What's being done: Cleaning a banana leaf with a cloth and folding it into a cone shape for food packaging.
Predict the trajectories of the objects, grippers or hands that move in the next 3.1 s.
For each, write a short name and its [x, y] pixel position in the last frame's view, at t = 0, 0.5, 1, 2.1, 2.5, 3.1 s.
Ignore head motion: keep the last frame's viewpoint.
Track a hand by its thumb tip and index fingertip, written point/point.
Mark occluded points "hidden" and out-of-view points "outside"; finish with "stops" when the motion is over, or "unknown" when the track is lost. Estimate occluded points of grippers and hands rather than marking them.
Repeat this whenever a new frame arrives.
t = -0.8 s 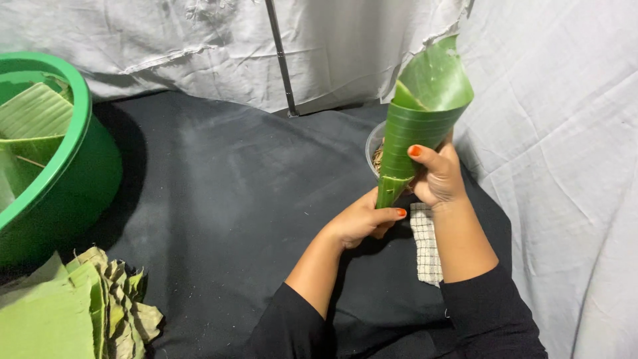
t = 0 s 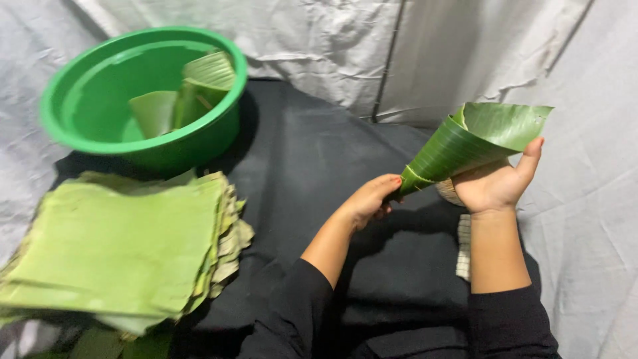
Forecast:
banana leaf cone: [469, 143] [321, 103] [238, 84] [223, 108] stops
green plastic basin: [148, 100] [148, 100] [148, 100] [148, 100] [148, 100] [204, 113]
left hand: [397, 180]/[407, 182] [277, 130]/[289, 128] [215, 110]/[223, 110] [215, 132]/[228, 110] [138, 120]/[107, 95] [156, 145]/[116, 125]
right hand: [539, 140]/[489, 116] [391, 91]/[354, 69] [301, 69]/[280, 68] [255, 116]/[291, 100] [247, 149]/[278, 142] [250, 148]/[254, 121]

